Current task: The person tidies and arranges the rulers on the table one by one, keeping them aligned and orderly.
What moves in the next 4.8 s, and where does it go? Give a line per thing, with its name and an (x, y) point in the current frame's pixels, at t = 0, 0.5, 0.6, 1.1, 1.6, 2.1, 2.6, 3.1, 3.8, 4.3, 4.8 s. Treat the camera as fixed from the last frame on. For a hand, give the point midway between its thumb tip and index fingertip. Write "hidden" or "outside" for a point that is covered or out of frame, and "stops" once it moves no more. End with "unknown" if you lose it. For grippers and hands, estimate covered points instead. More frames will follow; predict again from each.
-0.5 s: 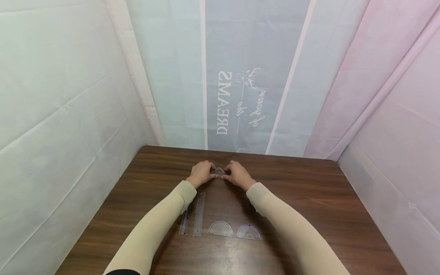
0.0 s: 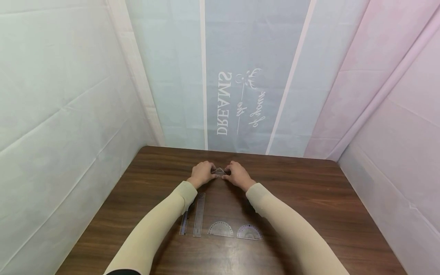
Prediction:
clear triangular ruler: (219, 172) (220, 173) (219, 173) (219, 172) (218, 172) (221, 172) (225, 175) (232, 180) (239, 189) (245, 196) (250, 203)
left hand: (219, 174) (219, 174) (219, 174) (219, 175) (218, 174) (221, 175) (225, 179) (232, 182) (240, 191) (246, 198) (251, 206)
right hand: (226, 176) (226, 176) (226, 176) (226, 176) (225, 176) (228, 176) (234, 180) (240, 184) (247, 194) (255, 200) (260, 209)

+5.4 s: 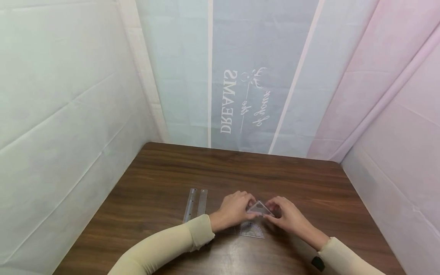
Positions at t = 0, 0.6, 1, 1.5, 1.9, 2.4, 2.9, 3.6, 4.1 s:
clear triangular ruler: (259, 209) (265, 218) (269, 223) (275, 227) (277, 229) stops
left hand: (260, 212) (266, 220) (270, 226) (275, 230) (276, 233) (276, 234) (276, 234) (276, 234) (273, 221)
right hand: (269, 215) (277, 223) (280, 229) (286, 233) (288, 235) (288, 236) (289, 236) (288, 236) (287, 232)

